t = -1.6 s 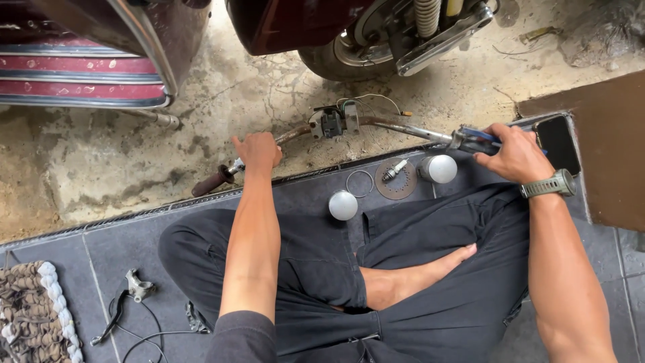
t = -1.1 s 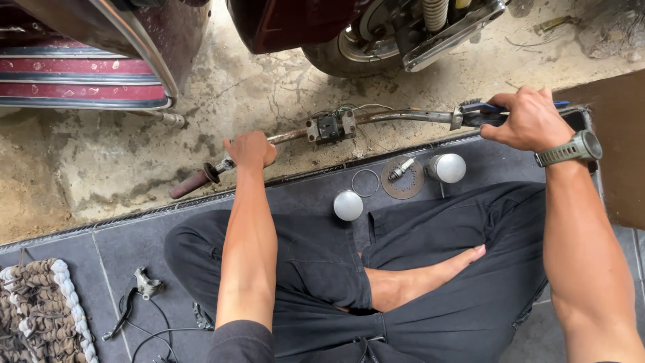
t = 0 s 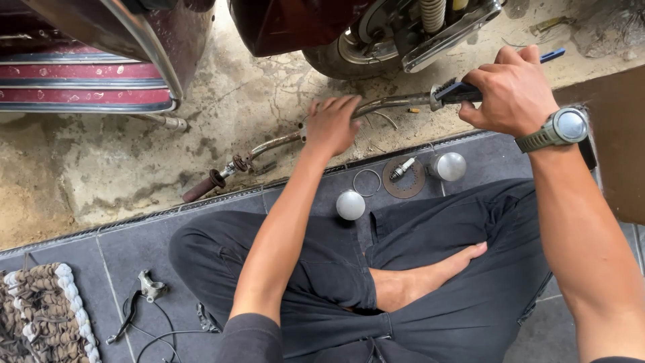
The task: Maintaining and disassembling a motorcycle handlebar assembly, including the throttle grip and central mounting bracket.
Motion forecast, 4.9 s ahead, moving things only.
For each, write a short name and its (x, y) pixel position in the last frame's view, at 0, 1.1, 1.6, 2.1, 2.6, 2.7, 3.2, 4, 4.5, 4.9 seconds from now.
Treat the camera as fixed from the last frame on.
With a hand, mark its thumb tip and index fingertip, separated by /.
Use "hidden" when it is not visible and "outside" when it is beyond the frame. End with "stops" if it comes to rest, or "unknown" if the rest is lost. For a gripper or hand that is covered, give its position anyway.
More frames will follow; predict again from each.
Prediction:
blue-handled wire brush: (494, 76) (412, 104) (421, 97) (421, 96) (414, 96) (401, 102) (410, 97) (403, 100) (398, 100) (411, 96)
left hand: (361, 122)/(361, 96) (383, 99)/(383, 88) (382, 95)/(381, 84) (382, 99)/(382, 86) (383, 99)/(383, 85) (383, 99)/(384, 87) (382, 102)/(384, 87) (382, 95)/(382, 84) (362, 112)/(380, 84) (362, 109)/(380, 83)
right hand: (460, 107)/(477, 90) (417, 111)/(410, 116) (423, 103)/(417, 108) (424, 105)/(418, 107) (416, 105)/(410, 108) (400, 109)/(398, 116) (414, 104)/(406, 106) (409, 106)/(402, 107) (407, 107)/(395, 102) (415, 104)/(409, 102)

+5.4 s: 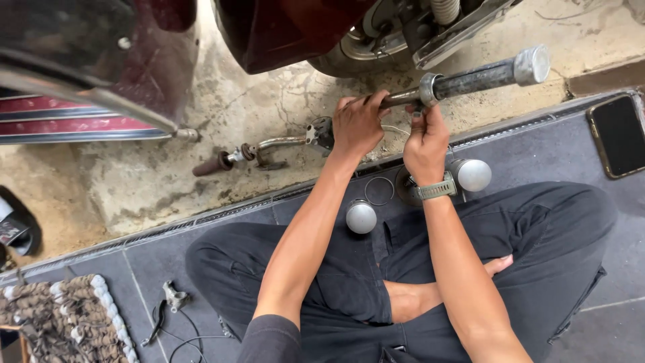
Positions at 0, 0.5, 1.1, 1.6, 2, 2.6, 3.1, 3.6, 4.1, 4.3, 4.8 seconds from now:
metal motorcycle handlebar assembly: (326, 132) (328, 128) (369, 110) (334, 125) (297, 201) (225, 226) hidden hidden hidden hidden hidden
blue-handled wire brush: (419, 109) (413, 128) (467, 165) (366, 140) (330, 204) hidden hidden (374, 225) (255, 206) (246, 228) (257, 197)
left hand: (390, 103)/(386, 91) (382, 109)/(379, 91) (352, 82)/(342, 79) (299, 111)/(300, 106) (265, 180)/(260, 179) (292, 203)/(256, 133) unknown
right hand: (421, 111)/(413, 96) (425, 125)/(404, 113) (447, 189)/(413, 170) (379, 152)/(360, 131) (353, 242)/(321, 178) unknown

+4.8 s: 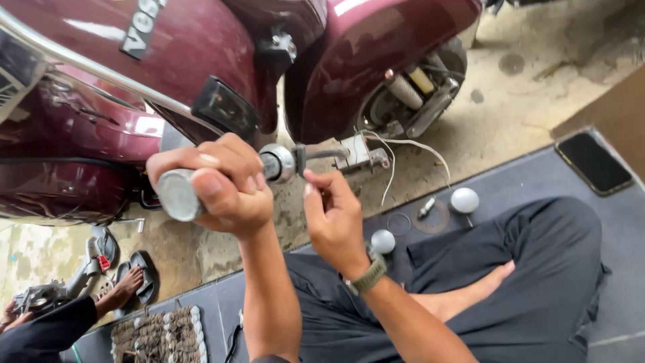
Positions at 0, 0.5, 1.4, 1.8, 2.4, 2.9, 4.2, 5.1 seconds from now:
metal motorcycle handlebar assembly: (354, 152) (364, 160) (350, 161) (339, 166) (334, 163) (344, 161) (346, 162) (356, 163)
blue-handled wire brush: (303, 167) (308, 167) (310, 178) (347, 176) (347, 172) (348, 171) (338, 174) (340, 176)
left hand: (197, 175)/(205, 163) (192, 192)/(203, 177) (188, 231)/(199, 202) (181, 235)/(191, 215) (200, 240)/(218, 214) (190, 245)/(204, 219) (157, 270)/(172, 238) (167, 273)/(183, 240)
right hand: (310, 189)/(304, 179) (320, 186)/(312, 178) (318, 198)/(310, 189) (350, 189)/(343, 183) (351, 182)/(346, 179) (350, 184)/(345, 182) (346, 182)/(341, 184) (347, 186)/(342, 191)

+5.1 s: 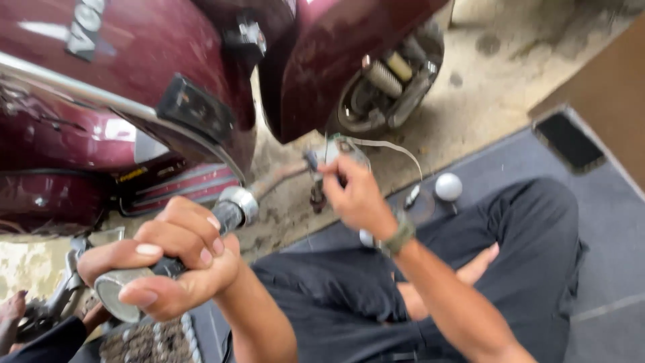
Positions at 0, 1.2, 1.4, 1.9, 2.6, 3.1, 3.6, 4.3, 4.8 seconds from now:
metal motorcycle handlebar assembly: (328, 156) (319, 160) (324, 156) (311, 154) (326, 160) (336, 155) (349, 157) (235, 202) (219, 190)
blue-handled wire brush: (319, 165) (317, 169) (280, 183) (314, 160) (320, 156) (330, 153) (359, 163) (367, 159) (384, 170)
left hand: (124, 299)/(144, 257) (113, 290)/(137, 251) (105, 267)/(132, 231) (95, 286)/(121, 250) (115, 288)/(136, 248) (109, 282)/(135, 241) (135, 256)/(156, 221) (185, 204)/(197, 187) (242, 159)/(229, 155)
right hand: (327, 175)/(322, 180) (322, 183)/(316, 178) (286, 198)/(280, 197) (321, 171)/(314, 169) (326, 162)/(333, 175) (337, 160)/(336, 169) (360, 173)/(357, 169) (368, 163)/(370, 171) (378, 167)/(379, 174)

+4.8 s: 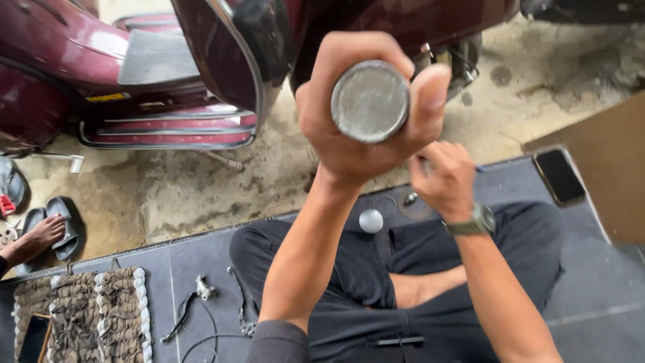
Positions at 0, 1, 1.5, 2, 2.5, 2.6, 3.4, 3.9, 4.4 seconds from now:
metal motorcycle handlebar assembly: (371, 111) (440, 125) (448, 121) (428, 133) (427, 137) (426, 138) (425, 140) (401, 146) (392, 151)
blue-handled wire brush: (423, 158) (481, 130) (515, 112) (500, 110) (497, 112) (495, 113) (493, 114) (486, 123) (484, 131)
left hand: (439, 76)/(404, 70) outside/(591, 53) (485, 120)/(476, 77) (345, 172)/(344, 154) (336, 177)/(347, 164) (336, 176)/(346, 163) (331, 178)/(335, 162) (306, 178)/(309, 166) (302, 180)/(302, 166)
right hand: (417, 154)/(418, 161) (497, 93)/(498, 82) (508, 96)/(500, 84) (506, 92)/(500, 81) (508, 94)/(505, 85) (507, 95)/(503, 84) (509, 91)/(504, 83) (499, 99)/(489, 93) (488, 110)/(475, 108)

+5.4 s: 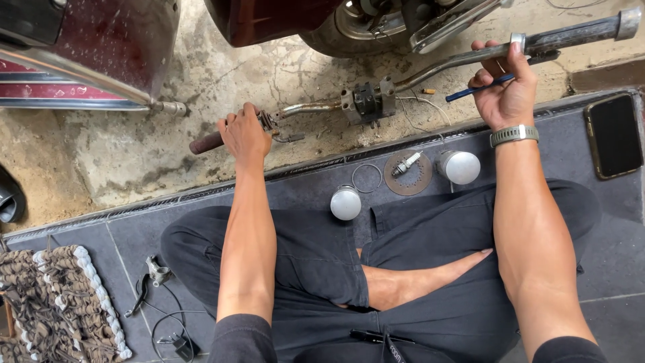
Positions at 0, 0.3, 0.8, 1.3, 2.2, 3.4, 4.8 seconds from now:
metal motorcycle handlebar assembly: (368, 101) (368, 101) (369, 101) (361, 95) (362, 101) (354, 95) (353, 96)
blue-handled wire brush: (498, 81) (497, 82) (499, 84) (492, 90) (504, 95) (537, 113) (561, 82)
left hand: (262, 130)/(253, 115) (256, 129)/(254, 113) (258, 131)/(256, 114) (246, 133)/(250, 119) (254, 138)/(253, 132) (248, 140)/(248, 139) (257, 147)/(254, 149)
right hand: (515, 43)/(492, 46) (516, 43)/(494, 47) (516, 45)/(507, 56) (511, 51)/(501, 61) (543, 45)/(522, 53) (547, 88)/(581, 88) (552, 88)/(564, 83)

